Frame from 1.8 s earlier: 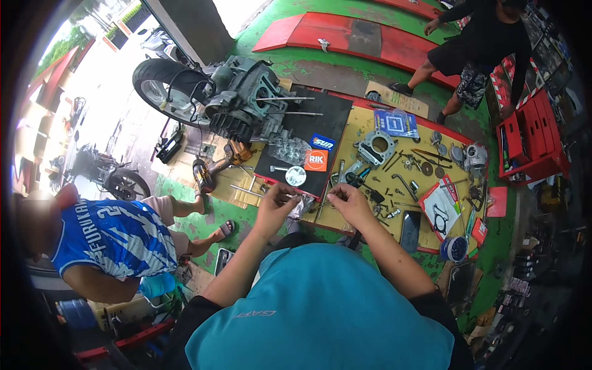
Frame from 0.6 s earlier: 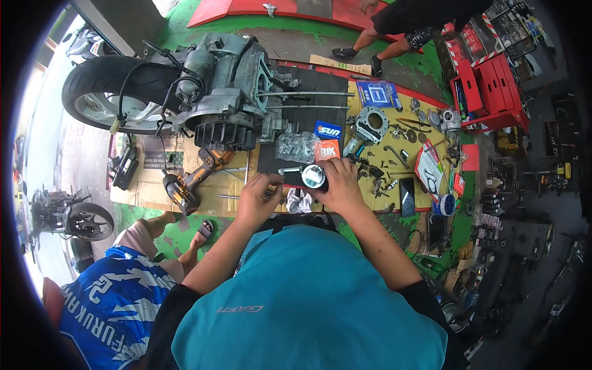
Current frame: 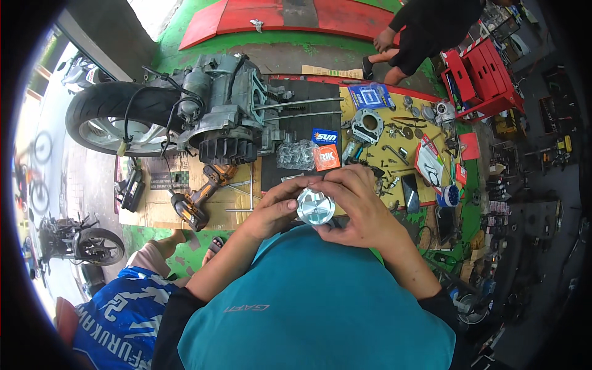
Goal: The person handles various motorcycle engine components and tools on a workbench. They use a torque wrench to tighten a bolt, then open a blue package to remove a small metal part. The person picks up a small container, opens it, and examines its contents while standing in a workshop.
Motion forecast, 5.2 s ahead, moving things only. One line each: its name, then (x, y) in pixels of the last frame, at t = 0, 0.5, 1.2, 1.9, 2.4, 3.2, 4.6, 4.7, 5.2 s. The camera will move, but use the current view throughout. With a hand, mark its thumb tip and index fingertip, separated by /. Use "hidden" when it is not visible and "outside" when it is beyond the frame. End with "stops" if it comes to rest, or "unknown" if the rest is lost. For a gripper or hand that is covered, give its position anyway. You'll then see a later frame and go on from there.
silver piston: (315, 206) (317, 215) (314, 207) (294, 164) (338, 145) (381, 139) (386, 148) (386, 148) (370, 158)
left hand: (294, 204)/(316, 178) (291, 216)/(322, 183) (285, 209)/(316, 168) (267, 150)/(294, 130) (313, 133)/(336, 112) (361, 128)/(373, 109) (367, 136)/(378, 118) (367, 136)/(378, 117) (372, 134)/(375, 137)
right hand: (324, 224)/(316, 188) (327, 233)/(317, 192) (323, 225)/(330, 178) (329, 215)/(345, 170) (347, 205)/(361, 155) (378, 200)/(394, 148) (381, 210)/(398, 156) (381, 210)/(398, 156) (384, 207)/(399, 168)

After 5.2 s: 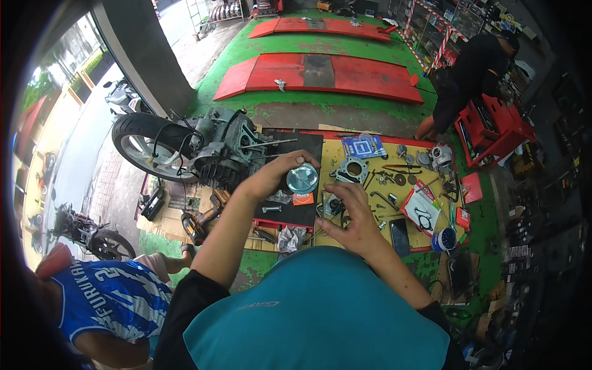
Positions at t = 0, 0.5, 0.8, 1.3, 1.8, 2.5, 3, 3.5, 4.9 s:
silver piston: (302, 179) (314, 195) (320, 197) (325, 198) (326, 196) (343, 190) (429, 169) (446, 170) (475, 195)
left hand: (303, 159)/(317, 166) (332, 180)/(323, 191) (346, 183)/(324, 197) (352, 180)/(336, 189) (354, 175)/(341, 189) (325, 162)/(335, 178) (276, 225)/(287, 232) unknown
right hand: (321, 223)/(328, 187) (316, 217)/(332, 182) (315, 215)/(335, 185) (317, 215)/(340, 183) (317, 214)/(342, 186) (335, 207)/(359, 175) (414, 178)/(441, 166) (431, 175)/(457, 168) (467, 193)/(485, 193)

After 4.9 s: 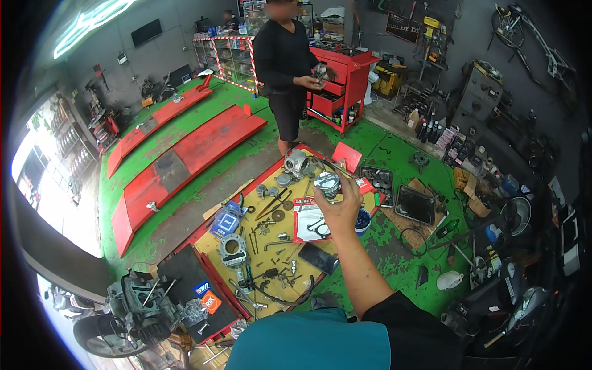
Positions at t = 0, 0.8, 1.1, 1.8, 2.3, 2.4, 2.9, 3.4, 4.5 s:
silver piston: (327, 185) (340, 184) (342, 179) (343, 180) (354, 198) (356, 200) (349, 203) (335, 203) (210, 333)
right hand: (317, 192)/(336, 173) (330, 183)/(347, 173) (332, 180)/(347, 166) (336, 185)/(351, 168) (344, 204)/(360, 184) (345, 205)/(361, 185) (340, 208)/(355, 188) (326, 209)/(339, 188) (227, 339)/(192, 321)

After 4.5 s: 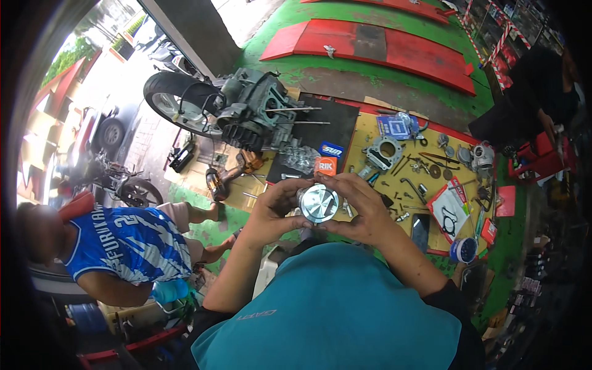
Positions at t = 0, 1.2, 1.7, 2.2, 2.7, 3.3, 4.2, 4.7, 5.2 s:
silver piston: (319, 203) (319, 197) (313, 187) stops
steel piston pin: (290, 177) (290, 177) (292, 179) (281, 189) (298, 189) (323, 187) hidden hidden (354, 207)
left hand: (309, 226)/(309, 182) (290, 198)/(287, 189) (289, 187)/(287, 179) (278, 196)/(278, 187) (299, 193)/(300, 183) (324, 196)/(320, 187) (327, 206)/(326, 202) (355, 198)/(355, 193) (361, 190)/(364, 194)
right hand: (325, 223)/(325, 180) (321, 208)/(322, 185) (316, 199)/(315, 176) (310, 199)/(317, 174) (312, 199)/(307, 196) (330, 192)/(335, 184) (335, 209)/(337, 209) (364, 204)/(364, 208) (359, 210)/(364, 212)

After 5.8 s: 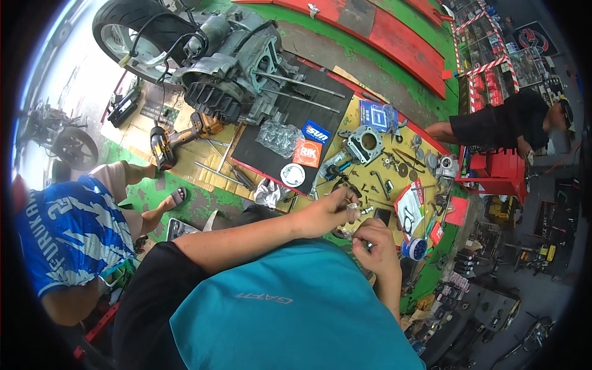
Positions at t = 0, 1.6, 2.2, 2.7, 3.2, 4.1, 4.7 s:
steel piston pin: hidden hidden (280, 183) (268, 186) (257, 189) hidden hidden
small clear plastic bag: (352, 213) (346, 208) (328, 212) (329, 211) (330, 211) (355, 248) hidden
left hand: (356, 212)/(356, 206) (339, 222)/(346, 203) (281, 188)/(285, 176) (251, 179)/(253, 163) (255, 192)/(261, 182) (223, 202)/(225, 203) (215, 215)/(215, 217)
right hand: (358, 242)/(360, 239) (354, 207)/(337, 211) (327, 211)/(329, 215) (313, 208)/(316, 208) (331, 209)/(328, 210) (357, 245)/(356, 241) (414, 225)/(422, 222)

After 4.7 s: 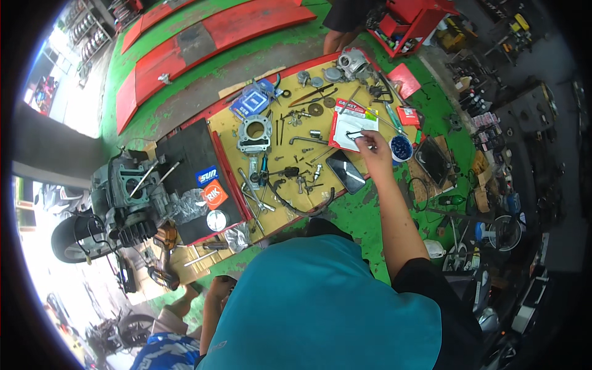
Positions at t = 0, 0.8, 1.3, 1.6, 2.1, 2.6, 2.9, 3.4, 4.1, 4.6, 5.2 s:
red and white gasket package: (353, 127) (357, 123) (357, 109) (382, 91) (406, 77) (380, 111) (377, 116) stops
left hand: (233, 284)/(236, 284) (269, 302)/(270, 302) (265, 293)/(266, 294) (264, 296)/(265, 295) (269, 295)/(269, 294) (270, 295)/(273, 291) (280, 301)/(282, 297) (293, 311)/(294, 309) (272, 296)/(274, 292) (284, 304)/(286, 299) (289, 303)/(290, 298)
right hand: (357, 144)/(363, 134) (345, 145)/(345, 133) (367, 114)/(367, 115) (389, 86)/(388, 85) (414, 83)/(413, 78) (360, 127)/(367, 117) (318, 129)/(318, 122) (292, 124)/(292, 120) (340, 120)/(337, 122) (329, 114)/(327, 120) (318, 130)/(314, 130)

